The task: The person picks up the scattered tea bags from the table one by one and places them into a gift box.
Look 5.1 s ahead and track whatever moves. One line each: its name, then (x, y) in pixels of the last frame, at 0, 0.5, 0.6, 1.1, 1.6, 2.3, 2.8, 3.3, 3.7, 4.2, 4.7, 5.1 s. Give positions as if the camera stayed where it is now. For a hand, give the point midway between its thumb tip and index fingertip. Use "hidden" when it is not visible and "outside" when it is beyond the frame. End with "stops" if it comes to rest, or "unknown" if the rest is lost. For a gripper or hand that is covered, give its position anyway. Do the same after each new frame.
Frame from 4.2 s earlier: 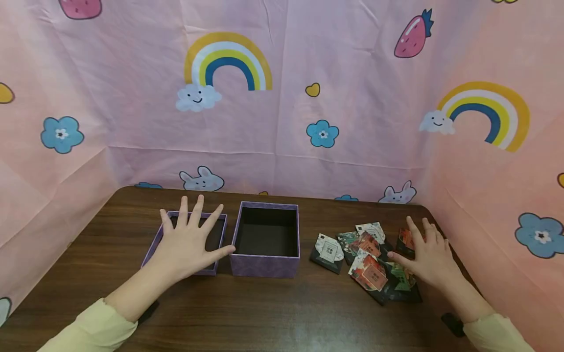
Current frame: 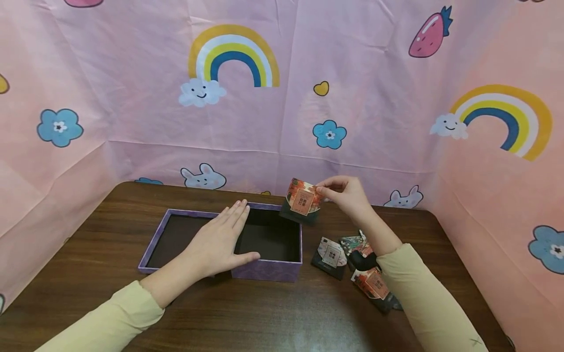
orange-red and black tea bag: (301, 201) (275, 223) (272, 227) (263, 240) (263, 244) (267, 247) stops
right hand: (308, 188) (277, 210) (274, 214) (264, 229) (263, 232) (275, 218) (318, 219) (353, 237) (365, 252) (363, 263) stops

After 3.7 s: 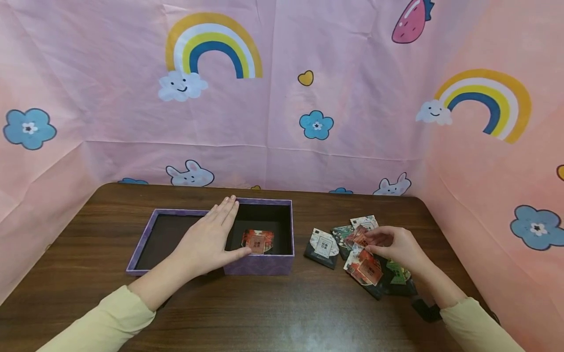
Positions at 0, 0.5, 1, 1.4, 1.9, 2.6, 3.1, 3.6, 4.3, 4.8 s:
orange-red and black tea bag: (368, 270) (368, 270) (366, 269) (367, 267) (370, 265) (365, 236) (338, 212) (301, 197) (262, 217) (255, 228)
right hand: (356, 241) (354, 252) (352, 258) (353, 255) (358, 245) (363, 218) (342, 196) (308, 181) (267, 201) (258, 214)

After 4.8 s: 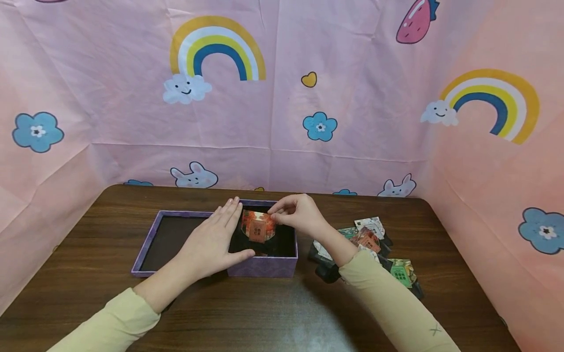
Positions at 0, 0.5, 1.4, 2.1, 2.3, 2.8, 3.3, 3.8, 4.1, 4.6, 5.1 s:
orange-red and black tea bag: (258, 230) (259, 236) (259, 241) stops
white and black tea bag: (321, 252) (321, 252) (321, 252) (321, 252) (321, 252) (321, 252) (321, 252) (325, 248) (325, 248) (322, 246) (317, 232)
right hand: (262, 215) (259, 222) (259, 222) (288, 210) (302, 208) (315, 221) (316, 235) (313, 241) (314, 242) (314, 236) (312, 218)

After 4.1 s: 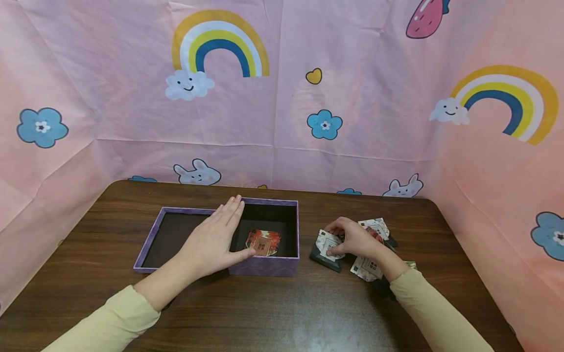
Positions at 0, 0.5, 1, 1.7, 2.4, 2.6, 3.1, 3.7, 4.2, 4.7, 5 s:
white and black tea bag: (328, 249) (325, 247) (320, 232) (323, 202) (289, 199) (277, 207) (266, 230) (263, 241) stops
right hand: (317, 241) (317, 236) (315, 217) (315, 184) (281, 179) (268, 187) (253, 213) (251, 225) (251, 220) (269, 208) (293, 206)

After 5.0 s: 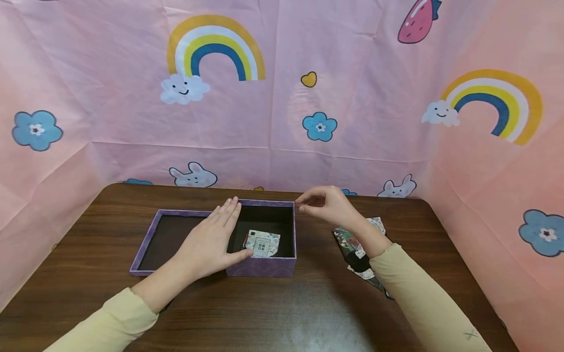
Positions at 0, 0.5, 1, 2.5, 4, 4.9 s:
white and black tea bag: (364, 270) (364, 270) (364, 270) (365, 263) (341, 214) (281, 206)
right hand: (290, 206) (322, 215) (350, 229) (351, 253) (343, 196) (287, 189)

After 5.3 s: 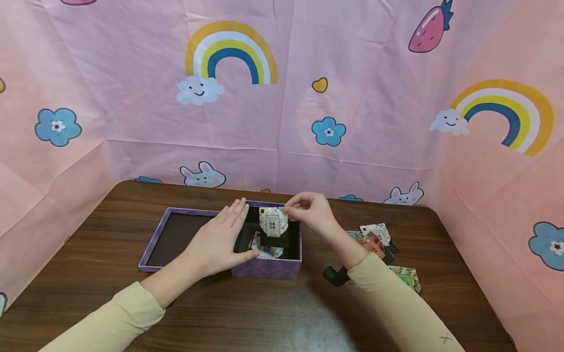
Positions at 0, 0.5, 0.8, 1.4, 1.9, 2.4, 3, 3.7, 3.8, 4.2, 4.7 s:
white and black tea bag: (274, 226) (268, 235) (267, 239) (268, 245) stops
right hand: (276, 209) (269, 220) (268, 223) (273, 219) (297, 207) (330, 212) (360, 221) (365, 234) (365, 236) (360, 241) (361, 240)

